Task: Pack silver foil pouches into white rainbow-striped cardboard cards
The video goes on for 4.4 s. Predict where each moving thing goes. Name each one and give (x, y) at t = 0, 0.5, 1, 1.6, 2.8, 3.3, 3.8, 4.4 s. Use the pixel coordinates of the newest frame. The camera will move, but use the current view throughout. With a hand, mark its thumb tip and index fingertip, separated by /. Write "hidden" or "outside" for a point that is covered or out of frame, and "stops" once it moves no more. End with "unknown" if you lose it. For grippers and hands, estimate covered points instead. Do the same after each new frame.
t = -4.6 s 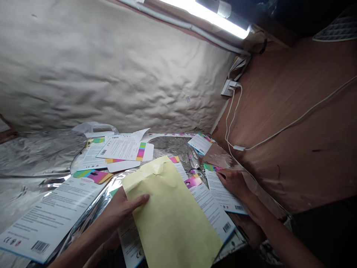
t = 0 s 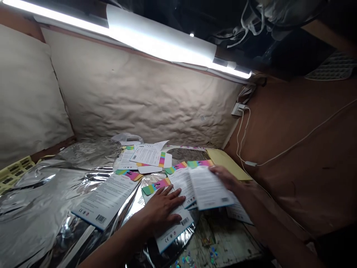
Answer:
white rainbow-striped card pack: (181, 183) (177, 187) (185, 200) (170, 210) hidden hidden hidden hidden
white rainbow-striped card pack: (210, 186) (196, 195) (198, 194) (187, 200) (169, 188) hidden hidden hidden
white rainbow-striped card pack: (170, 220) (162, 221) (164, 220) (155, 211) hidden hidden hidden hidden
white rainbow-striped card pack: (239, 211) (239, 211) (239, 211) (239, 211) (242, 194) (172, 188) (179, 193) (177, 189)
left hand: (181, 221)/(186, 198) (173, 207)/(175, 191) (157, 210)/(156, 187) (161, 174)/(162, 168) (166, 177)/(164, 173) (162, 178)/(165, 166) unknown
right hand: (209, 169)/(210, 170) (197, 182)/(195, 179) (204, 180)/(198, 181) (191, 183)/(186, 182) (241, 190)/(244, 184) (182, 185)/(186, 174) (182, 186)/(187, 176) (185, 179)/(189, 164)

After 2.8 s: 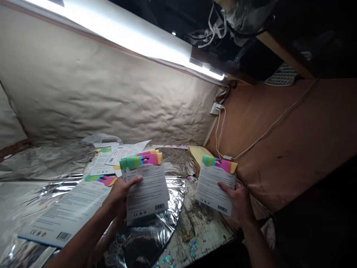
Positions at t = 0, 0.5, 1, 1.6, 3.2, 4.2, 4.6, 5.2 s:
white rainbow-striped card pack: (216, 186) (149, 190) (160, 193) (158, 189) (153, 193) (138, 206) stops
white paper strip: hidden hidden hidden hidden (116, 133) (181, 199) hidden hidden
white paper piece: (141, 145) (141, 145) (141, 145) (141, 145) (141, 145) (141, 145) (142, 144) (149, 141)
left hand: (143, 178)/(142, 174) (136, 180)/(142, 167) unknown
right hand: (216, 182)/(219, 176) (160, 185)/(165, 173) (161, 186)/(167, 175) (165, 178)/(170, 162) (130, 126)/(136, 129) (165, 150)/(166, 153) (143, 139)/(144, 140) (153, 138)/(155, 141)

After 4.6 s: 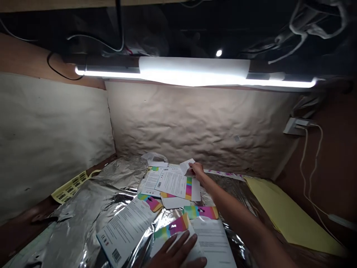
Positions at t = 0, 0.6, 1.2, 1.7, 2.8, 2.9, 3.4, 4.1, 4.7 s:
white rainbow-striped card pack: (177, 244) (177, 244) (177, 244) (177, 244) outside outside (212, 262) (215, 248) (212, 228)
white paper strip: hidden hidden hidden hidden (187, 259) (188, 261) (213, 236) (222, 199) (265, 206)
white paper piece: (186, 166) (193, 165) (194, 167) (198, 168) (199, 176) stops
left hand: outside/(200, 250) (193, 161)/(191, 158) (197, 158)/(196, 159) (200, 157)/(199, 159) (171, 233)/(171, 228) outside/(169, 266) outside/(197, 240) (227, 267)/(212, 225) (218, 248)/(209, 226)
right hand: (187, 162)/(187, 162) (198, 165)/(199, 167) (197, 158)/(195, 158) (202, 158)/(200, 159) outside/(202, 244) outside/(207, 251) outside/(229, 232) (233, 266)/(246, 225) (226, 246)/(223, 223)

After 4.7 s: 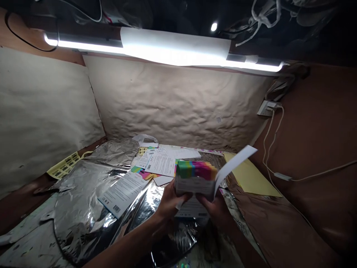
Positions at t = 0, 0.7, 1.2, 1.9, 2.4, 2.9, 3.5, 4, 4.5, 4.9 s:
white rainbow-striped card pack: (194, 190) (172, 189) (169, 188) (173, 189) (172, 191) (170, 194) (171, 189) (175, 187) (167, 183) (168, 183)
white paper strip: (230, 167) (191, 180) (188, 172) (149, 167) (159, 161) (165, 174) (172, 190) (174, 187) (173, 185) (171, 184)
left hand: (192, 192)/(188, 182) (164, 179)/(166, 176) (162, 181)/(161, 176) (173, 199)/(172, 182) (172, 197)/(171, 185) (173, 200)/(171, 187) (172, 198)/(172, 186) (172, 199)/(172, 184) (169, 189)/(167, 179) (170, 190)/(168, 181)
right hand: (200, 193)/(200, 181) (210, 179)/(195, 173) (207, 181)/(204, 162) (175, 200)/(181, 180) (176, 200)/(179, 182) (175, 202)/(175, 189) (179, 200)/(180, 183) (177, 197)/(180, 186) (183, 186)/(195, 173) (184, 187)/(183, 179)

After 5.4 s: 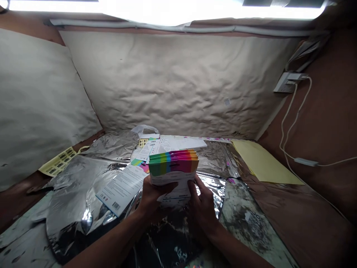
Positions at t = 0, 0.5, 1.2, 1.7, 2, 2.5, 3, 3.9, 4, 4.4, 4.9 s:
white rainbow-striped card pack: (173, 177) (174, 179) (182, 184) (183, 184) (188, 184) (181, 189) (177, 192) (173, 183) (171, 183) (172, 182) (173, 176)
white paper strip: (176, 179) (174, 180) (181, 185) (179, 179) (158, 169) (176, 184) (175, 190) (168, 186) (172, 183) (173, 182) (173, 176)
right hand: (191, 182)/(187, 171) (188, 184)/(185, 173) (181, 196)/(180, 187) (187, 189)/(185, 180) (199, 178)/(193, 176) (189, 184)/(185, 178) (184, 189)/(179, 182) (169, 194)/(166, 196) (182, 182)/(184, 184) (180, 178)/(182, 182) (179, 179)/(191, 172)

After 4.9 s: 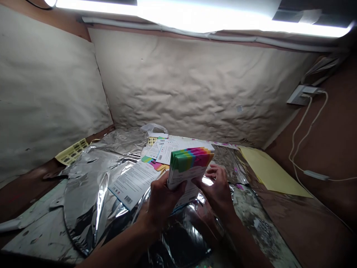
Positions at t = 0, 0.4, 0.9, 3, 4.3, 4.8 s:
white rainbow-striped card pack: (187, 175) (193, 180) (201, 176) hidden hidden hidden
white paper strip: (187, 176) (193, 179) (199, 171) hidden hidden hidden
flat unfolded rainbow-striped card: (166, 153) (166, 153) (166, 153) (177, 158) (202, 166) (207, 168)
left hand: (185, 183)/(181, 177) (190, 184)/(188, 177) (190, 184)/(183, 165) unknown
right hand: (193, 179)/(204, 173) (201, 185)/(197, 178) (201, 180)/(200, 168) (173, 178)/(175, 163) (205, 176)/(197, 172) (222, 169)/(215, 165)

